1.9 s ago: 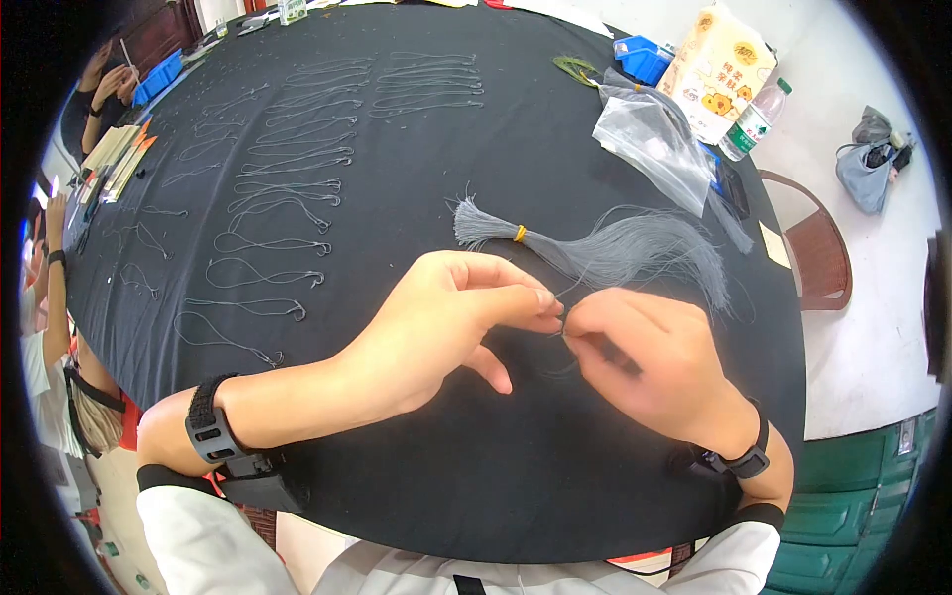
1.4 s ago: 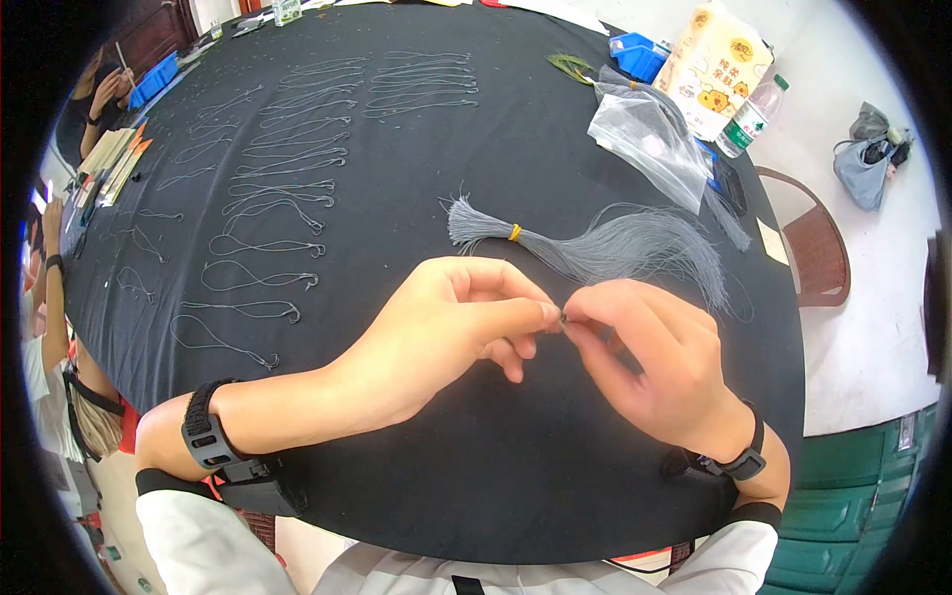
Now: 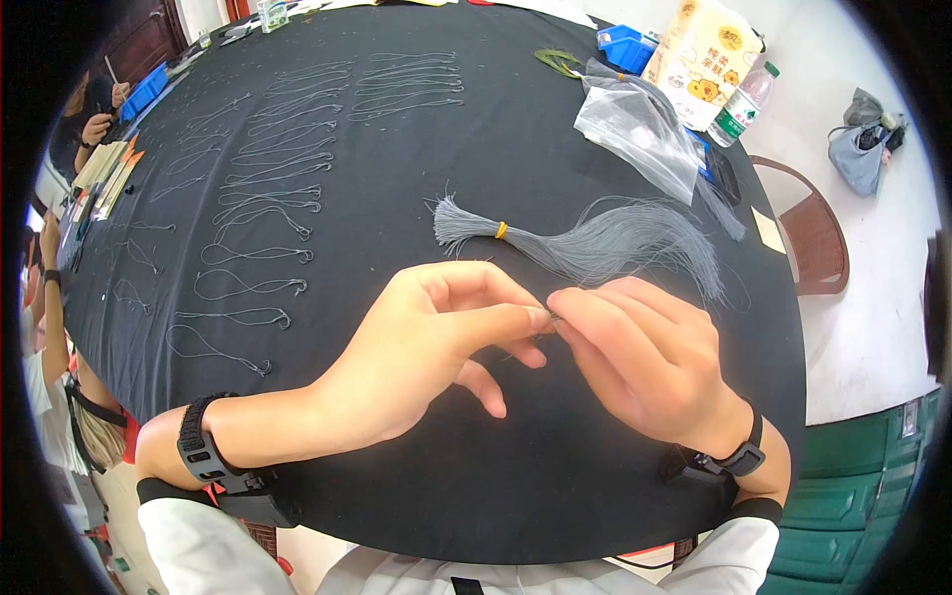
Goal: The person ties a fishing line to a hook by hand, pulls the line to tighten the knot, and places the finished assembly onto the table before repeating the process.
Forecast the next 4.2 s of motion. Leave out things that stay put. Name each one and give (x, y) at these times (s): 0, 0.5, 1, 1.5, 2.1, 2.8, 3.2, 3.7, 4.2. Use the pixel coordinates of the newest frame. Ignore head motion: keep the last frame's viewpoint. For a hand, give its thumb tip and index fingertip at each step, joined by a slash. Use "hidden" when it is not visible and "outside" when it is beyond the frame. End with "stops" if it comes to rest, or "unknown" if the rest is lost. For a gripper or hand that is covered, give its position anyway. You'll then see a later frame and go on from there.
small metal fishing hook: (552, 315) (551, 318) (551, 310) (551, 311) (561, 313) (567, 300) (562, 296) (557, 305) (565, 309)
gray fishing line strand: (535, 339) (548, 331) (551, 321) (552, 320) (532, 350) (540, 344) (536, 333) (546, 348) (540, 423)
left hand: (535, 313)/(537, 321) (542, 321)/(547, 318) (541, 321)/(543, 316) (535, 313)/(534, 313) (551, 300)/(547, 316) (542, 284)/(541, 298) (536, 281)/(538, 292) (536, 291)/(538, 295) (547, 302)/(549, 310)
right hand: (571, 342)/(561, 292) (579, 344)/(571, 305) (579, 339)/(577, 304) (582, 317)/(575, 291) (569, 311)/(539, 319) (557, 331)/(533, 333) (553, 338)/(542, 328) (569, 332)/(568, 319) (551, 346)/(524, 350)

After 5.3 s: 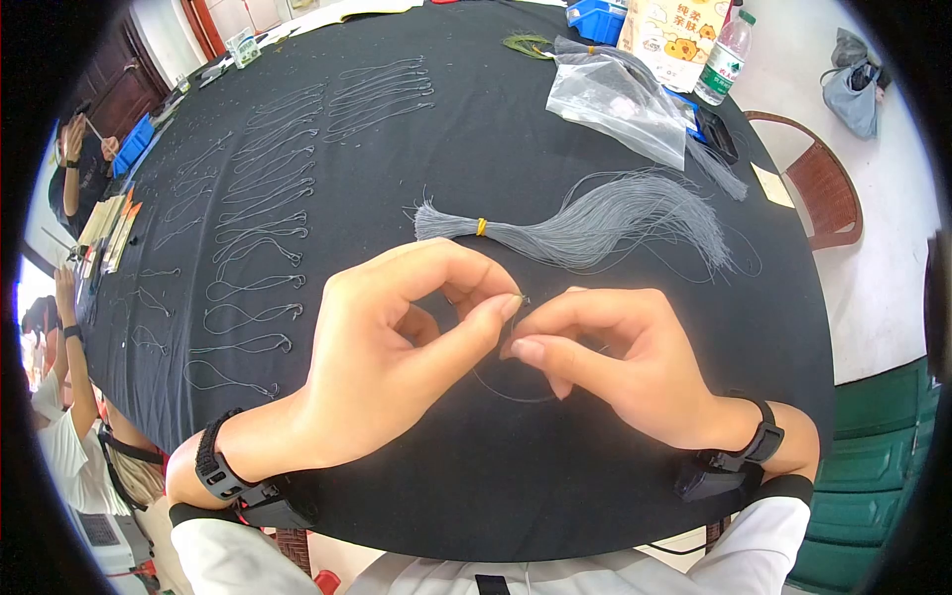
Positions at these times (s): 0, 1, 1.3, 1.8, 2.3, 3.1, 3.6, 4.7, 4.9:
small metal fishing hook: (525, 300) (519, 297) (523, 302) (534, 319) (531, 313) (537, 325) (541, 333) (545, 336) (540, 328)
gray fishing line strand: (518, 399) (514, 425) (527, 386) (545, 370) (546, 365) (550, 362) (553, 364) (561, 356) (557, 352)
left hand: (498, 308)/(501, 291) (480, 308)/(494, 292) (479, 309)/(500, 294) (488, 323)/(511, 308) (479, 321)/(507, 305) (481, 332)/(506, 315) (485, 332)/(508, 318) (486, 338)/(512, 320) (487, 328)/(518, 312)
right hand: (528, 355)/(509, 347) (540, 349)/(528, 332) (552, 327)/(538, 318) (563, 298)/(554, 289) (574, 297)/(559, 291) (569, 294)/(556, 290) (557, 304)/(549, 285) (570, 300)/(561, 292) (574, 308)/(566, 307)

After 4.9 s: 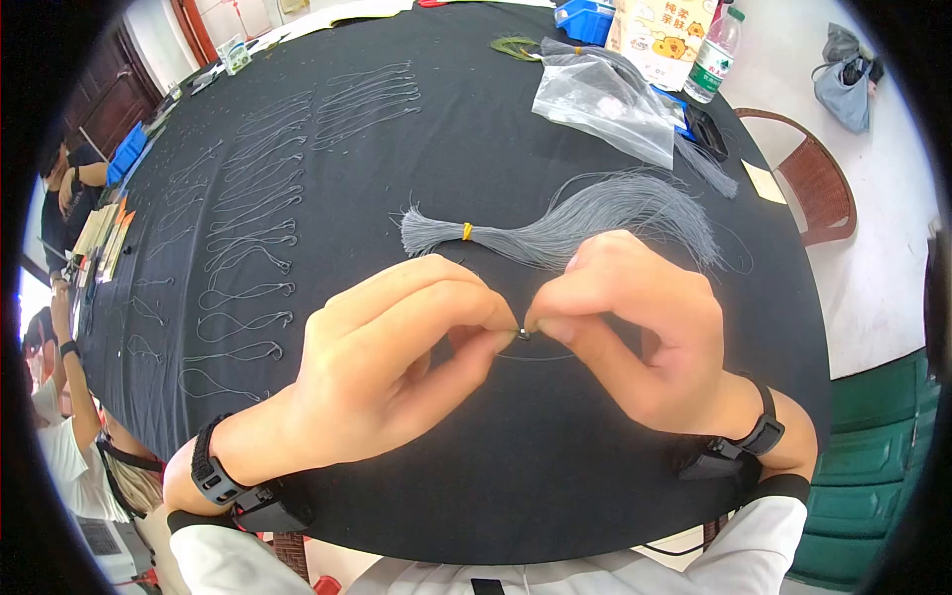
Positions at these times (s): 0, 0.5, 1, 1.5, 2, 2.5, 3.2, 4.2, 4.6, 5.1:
small metal fishing hook: (522, 333) (526, 344) (526, 349) (508, 310) (521, 338) (529, 351) (517, 341) (517, 330) (526, 358) (505, 315)
gray fishing line strand: (538, 357) (545, 353) (519, 438) (503, 434) (541, 387) (537, 383) (501, 436) (522, 399) (525, 401) (500, 421)
left hand: (470, 334)/(498, 318) (479, 342)/(500, 332) (470, 343)/(490, 333) (465, 314)/(481, 306) (480, 340)/(504, 330) (487, 347)/(508, 337) (475, 331)/(491, 323) (468, 335)/(491, 322) (485, 349)/(499, 340) (469, 315)/(483, 308)
right hand: (555, 313)/(546, 312) (552, 308)/(544, 298) (513, 357)/(485, 369) (514, 374)/(508, 364) (559, 305)/(552, 302) (547, 303)/(542, 296) (504, 370)/(486, 375) (565, 363)/(553, 342) (544, 326)/(527, 316) (518, 375)/(508, 371)

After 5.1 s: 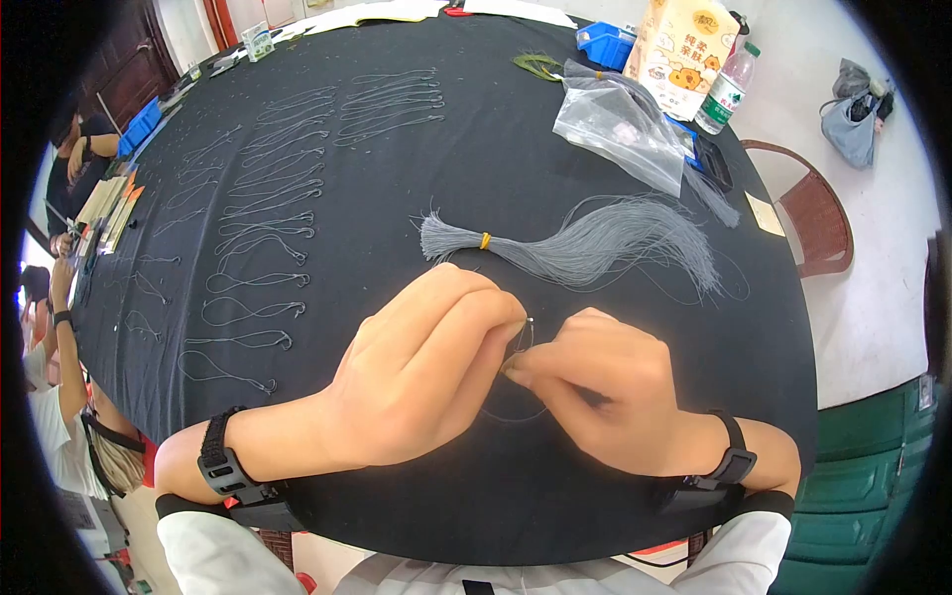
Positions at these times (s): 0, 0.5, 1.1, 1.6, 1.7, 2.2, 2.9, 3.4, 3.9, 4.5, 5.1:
small metal fishing hook: (530, 320) (538, 335) (537, 326) (543, 338) (548, 348) (562, 358) (544, 351) (532, 325) (551, 361) (534, 329) (549, 363)
gray fishing line strand: (516, 419) (545, 394) (518, 409) (547, 399) (557, 387) (569, 378) (520, 440) (505, 443) (545, 409) (505, 434) (549, 399)
left hand: (495, 318)/(512, 312) (495, 335)/(516, 325) (494, 326)/(516, 325) (498, 339)/(521, 329) (505, 347)/(525, 335) (524, 359)/(546, 343) (505, 340)/(529, 331) (489, 333)/(509, 316) (509, 352)/(528, 343) (494, 322)/(513, 316) (511, 355)/(527, 345)
right hand: (533, 378)/(525, 373) (577, 348)/(571, 334) (538, 391)/(530, 371) (590, 346)/(576, 334) (601, 319)/(591, 307) (590, 310)/(590, 296) (531, 374)/(507, 367) (520, 396)/(514, 386) (584, 315)/(579, 303) (517, 390)/(516, 381) (588, 310)/(584, 299)

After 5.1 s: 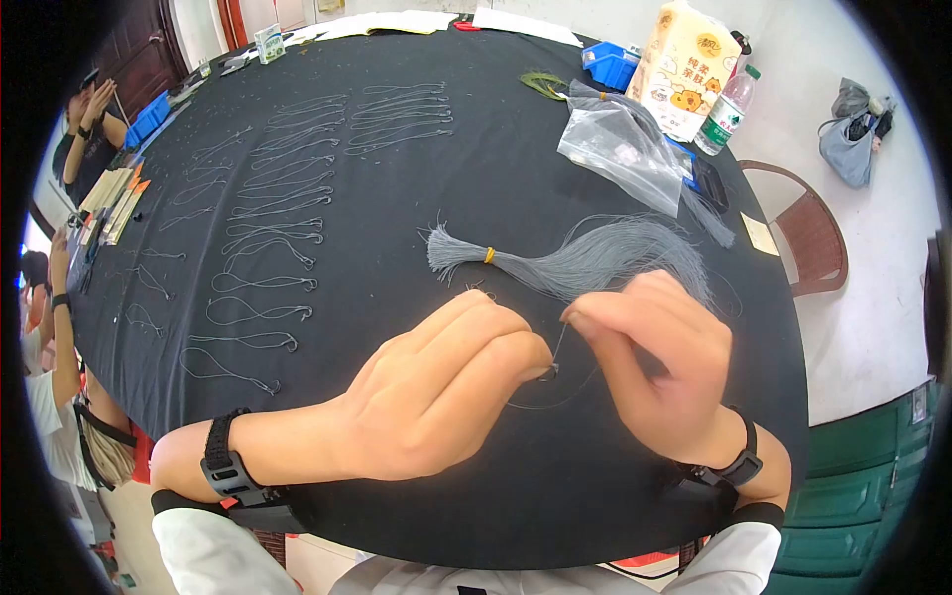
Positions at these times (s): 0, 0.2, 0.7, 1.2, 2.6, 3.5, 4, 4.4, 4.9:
small metal fishing hook: (552, 370) (548, 365) (536, 344) (556, 375) (536, 343) (612, 283) (544, 352) stops
gray fishing line strand: (550, 405) (536, 419) (510, 441) (556, 414) (533, 351) (557, 308) (538, 321) (543, 322) (554, 348)
left hand: (516, 363)/(533, 352) (517, 353)/(535, 347) (502, 341)/(521, 336) (524, 372)/(535, 357) (507, 335)/(518, 326) (511, 346)/(513, 320) (519, 374)/(529, 341) (511, 373)/(526, 356) (513, 357)/(523, 339)
right hand: (589, 322)/(586, 312) (553, 348)/(538, 338) (524, 404)/(517, 399) (602, 349)/(602, 329) (544, 353)/(538, 340) (631, 293)/(609, 287) (556, 358)/(547, 350) (559, 366)/(552, 351) (600, 338)/(591, 328)

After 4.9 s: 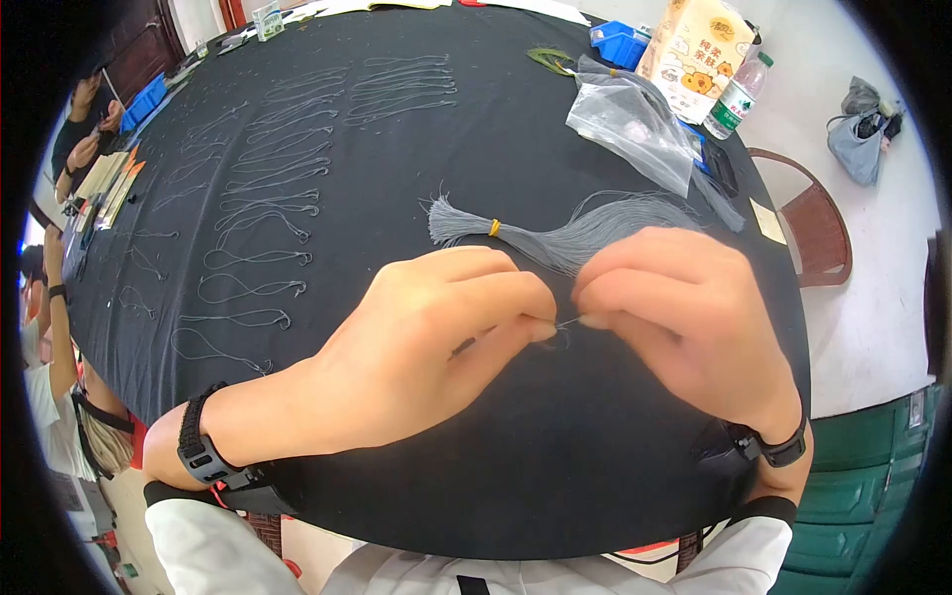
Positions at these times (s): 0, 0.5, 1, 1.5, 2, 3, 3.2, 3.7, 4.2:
small metal fishing hook: (556, 327) (547, 326) (541, 337) (546, 340) (549, 337) (560, 357) (559, 357) (556, 362) (553, 367)
gray fishing line strand: (565, 326) (629, 292) (629, 305) (661, 299) (627, 312) (604, 295) (599, 298) (585, 305) (590, 303)
left hand: (521, 335)/(532, 316) (525, 330)/(525, 317) (532, 343)/(528, 344) (530, 346)/(527, 347) (542, 339)/(544, 345) (527, 357)/(542, 348) (526, 355)/(542, 346) (524, 365)/(544, 347) (528, 366)/(539, 343)
right hand: (614, 316)/(606, 305) (732, 257)/(737, 249) (729, 273)/(730, 266) (784, 256)/(784, 252) (704, 328)/(702, 318) (579, 363)/(564, 369) (578, 363)/(560, 366) (568, 361)/(551, 362) (569, 375)/(568, 372)

